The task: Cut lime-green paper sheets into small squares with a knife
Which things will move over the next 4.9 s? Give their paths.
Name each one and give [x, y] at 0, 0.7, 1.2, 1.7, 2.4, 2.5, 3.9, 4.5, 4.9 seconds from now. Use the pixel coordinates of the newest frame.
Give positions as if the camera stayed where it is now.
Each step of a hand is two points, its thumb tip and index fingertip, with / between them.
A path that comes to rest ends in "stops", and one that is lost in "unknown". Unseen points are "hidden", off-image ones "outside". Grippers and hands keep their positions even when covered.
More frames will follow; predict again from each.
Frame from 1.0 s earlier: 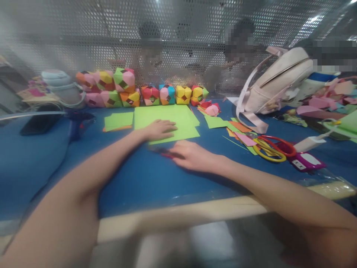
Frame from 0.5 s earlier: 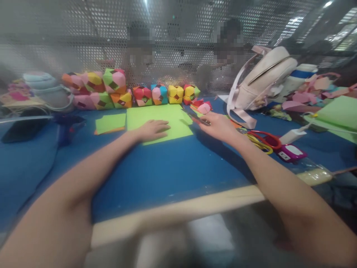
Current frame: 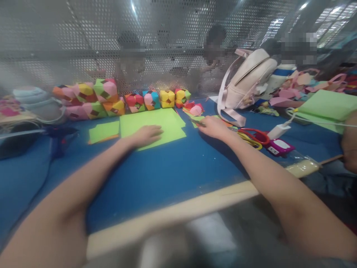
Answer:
red utility knife: [200, 124] [205, 127] [208, 129] stops
lime-green paper strip: hidden [164, 135] [167, 133] [177, 130] [191, 115] [194, 113] hidden hidden hidden
lime-green paper sheet: [157, 123] [157, 123] [157, 123] [157, 123] [157, 123] [157, 123] [181, 130] [181, 130] [184, 132]
left hand: [161, 138]/[163, 134] [156, 131]/[159, 125] [157, 129]/[163, 120] [157, 125]/[162, 118] [171, 145]/[170, 131] [168, 140]/[168, 131] unknown
right hand: [199, 128]/[199, 128] [188, 135]/[184, 133] [185, 131]/[182, 120] [195, 119]/[195, 122] unknown

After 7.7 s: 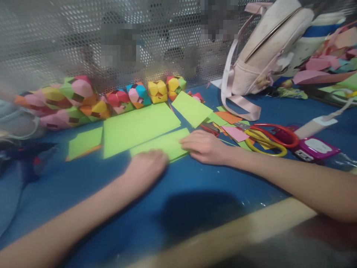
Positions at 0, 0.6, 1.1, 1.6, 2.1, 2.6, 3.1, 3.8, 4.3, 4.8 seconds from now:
left hand: [155, 160]/[157, 165] [157, 164]/[158, 167] [160, 163]/[158, 167] [160, 162]/[158, 165] [159, 163]/[160, 151] [158, 162]/[158, 150] [160, 162]/[157, 154] [156, 171]/[159, 172] unknown
right hand: [188, 150]/[182, 151] [180, 155]/[176, 154] [171, 155]/[177, 155] [154, 145]/[155, 139] [160, 142]/[163, 141] [157, 145]/[159, 144] [166, 163]/[171, 157] [170, 157]/[169, 156] stops

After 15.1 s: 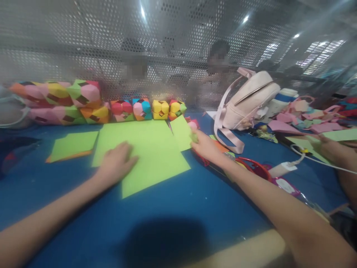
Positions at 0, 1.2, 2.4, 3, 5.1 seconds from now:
lime-green paper strip: [183, 132] [188, 127] stops
lime-green paper sheet: [153, 162] [153, 162] [160, 167] [161, 171] [162, 175]
left hand: [136, 155]/[132, 154] [136, 149]/[134, 142] [138, 166]/[139, 167] [142, 187]/[140, 192] [131, 172]/[130, 163]
right hand: [194, 142]/[188, 131] [166, 174]/[165, 168] [184, 150]/[181, 149] [189, 167]/[184, 171] [192, 179]/[193, 184]

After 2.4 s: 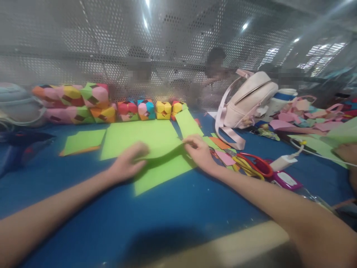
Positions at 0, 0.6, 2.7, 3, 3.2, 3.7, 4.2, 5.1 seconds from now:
lime-green paper sheet: [163, 159] [164, 163] [166, 167] [165, 168] [166, 168] [166, 169] [166, 169] [162, 167]
left hand: [143, 158]/[144, 159] [146, 178]/[145, 183] [136, 165]/[135, 156] [136, 166]/[135, 157] [137, 169]/[136, 157] [137, 172]/[138, 160] [137, 173]/[139, 162] [183, 198]/[176, 185]
right hand: [186, 144]/[183, 143] [191, 160]/[186, 165] [194, 171]/[195, 176] [193, 171]/[193, 175] [195, 170]/[195, 175] [196, 170]/[194, 176] [195, 171]/[193, 176] [197, 169]/[193, 170]

